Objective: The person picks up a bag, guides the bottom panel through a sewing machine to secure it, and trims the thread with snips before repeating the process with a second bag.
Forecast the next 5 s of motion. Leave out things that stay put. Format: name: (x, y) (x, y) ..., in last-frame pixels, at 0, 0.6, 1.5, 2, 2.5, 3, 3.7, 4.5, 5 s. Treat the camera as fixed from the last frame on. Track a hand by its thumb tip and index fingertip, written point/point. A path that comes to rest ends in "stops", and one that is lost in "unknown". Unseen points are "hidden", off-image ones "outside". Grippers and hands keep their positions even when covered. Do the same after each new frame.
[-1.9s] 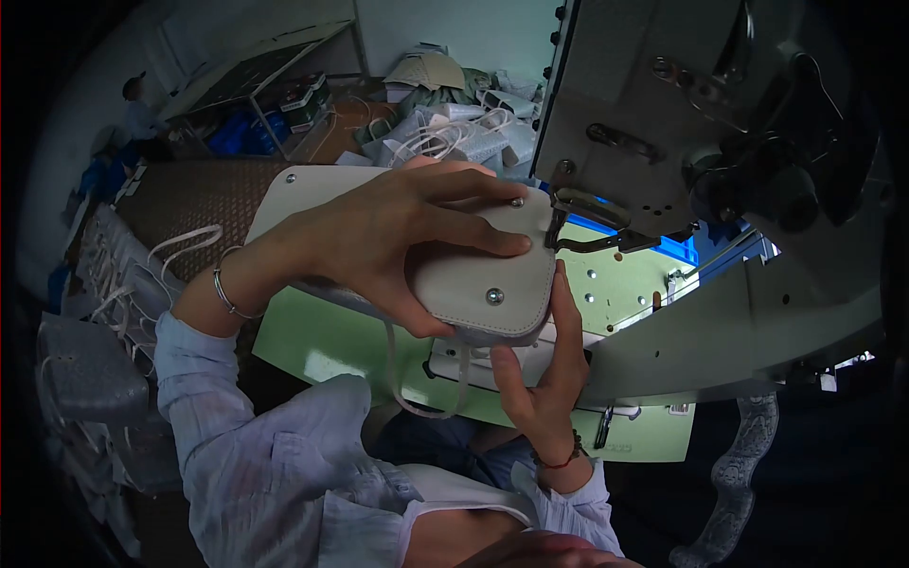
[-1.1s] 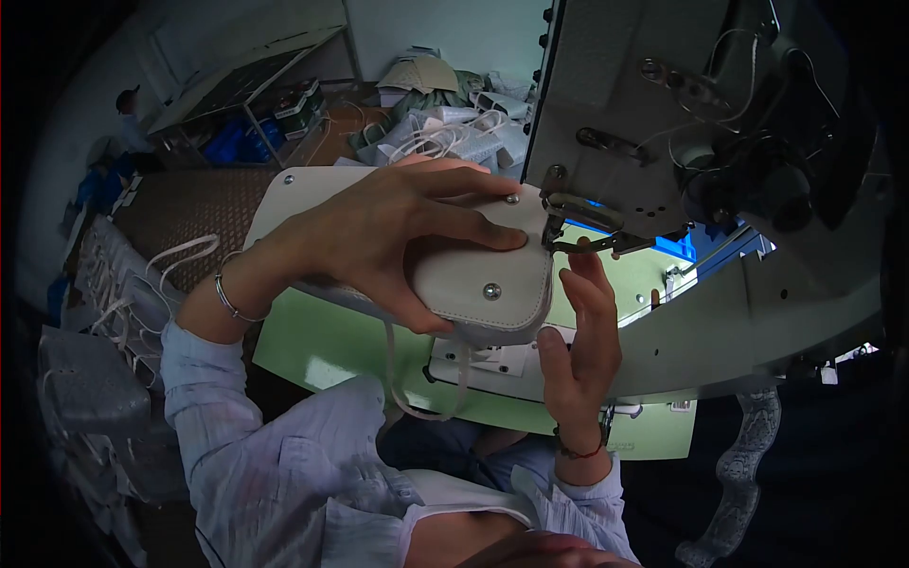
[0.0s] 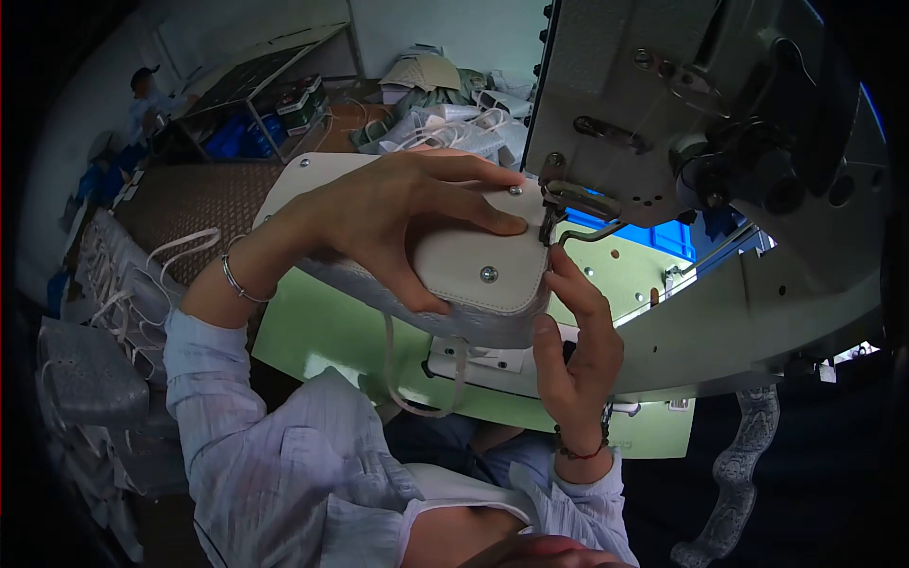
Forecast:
silver patterned handbag with cream base: (403, 244) (403, 245) (406, 253) (412, 252) (428, 278) (468, 328) (468, 342) (243, 402) (199, 458)
black thread snips: (605, 424) (605, 424) (605, 424) (605, 424) (605, 424) (605, 424) (616, 426) (347, 356) (381, 391)
left hand: (429, 313)/(514, 229) (434, 293)/(507, 221) (445, 302)/(515, 220) (447, 301)/(516, 221) (462, 333)/(522, 235) (520, 393)/(530, 293) (519, 360)/(507, 226) (245, 491)/(170, 415) (209, 526)/(137, 443)

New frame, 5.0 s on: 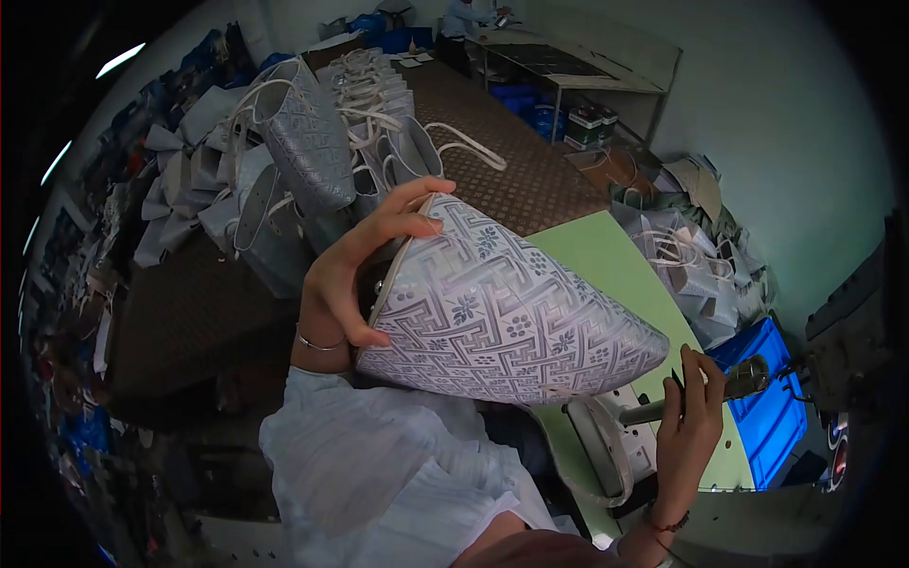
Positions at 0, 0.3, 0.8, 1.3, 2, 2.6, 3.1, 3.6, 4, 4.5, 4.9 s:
silver patterned handbag with cream base: (497, 310) (505, 318) (572, 369) (576, 441) (563, 437) (564, 437) (565, 439) (568, 440) (586, 449) (566, 431) (596, 440)
black thread snips: (679, 389) (692, 397) (679, 425) (654, 514) (662, 489) (661, 484) (660, 491) (660, 488) (647, 508) (655, 516) (661, 522)
left hand: (387, 355)/(442, 236) (401, 358)/(470, 252) (520, 396)/(607, 380) (540, 490)/(589, 506) (530, 490)/(582, 506) (534, 487)/(582, 504) (529, 491)/(578, 507) (535, 489)/(579, 507) (526, 488)/(580, 505) (522, 291)/(537, 298) (597, 348)/(621, 354)
right hand: (677, 378)/(688, 348) (684, 395)/(704, 364) (657, 430)/(669, 418) (609, 505)/(611, 501) (614, 496)/(614, 501) (615, 490)/(616, 501) (612, 496)/(613, 500) (615, 488)/(616, 503) (609, 497)/(622, 480) (621, 475)/(628, 461) (643, 521)/(652, 508)

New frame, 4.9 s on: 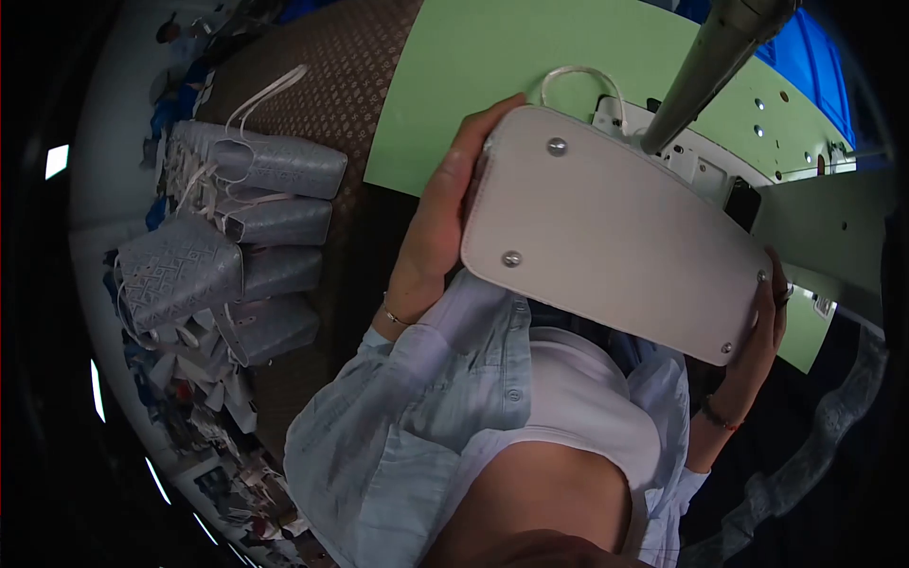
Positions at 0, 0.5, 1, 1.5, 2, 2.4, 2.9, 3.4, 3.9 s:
silver patterned handbag with cream base: (611, 234) (650, 238) (646, 263) (639, 278) (619, 266) (596, 246) (606, 231) hidden hidden
black thread snips: (783, 297) (791, 317) (779, 345) (765, 365) (762, 355) (757, 316) (773, 302) (780, 295) (795, 306)
left hand: (454, 150)/(520, 109) (551, 174)/(590, 111) (552, 225)/(595, 139) (547, 270)/(600, 176) (502, 203)/(547, 154) (451, 158)/(476, 147) (542, 295)/(605, 187) unknown
right hand: (761, 282)/(763, 250) (782, 292)/(777, 265) (770, 319)/(770, 295) (756, 346)/(759, 313) (754, 333)/(756, 303) (737, 283)/(740, 256) (736, 268)/(733, 252) (774, 294)/(778, 292) (745, 275)/(764, 271)

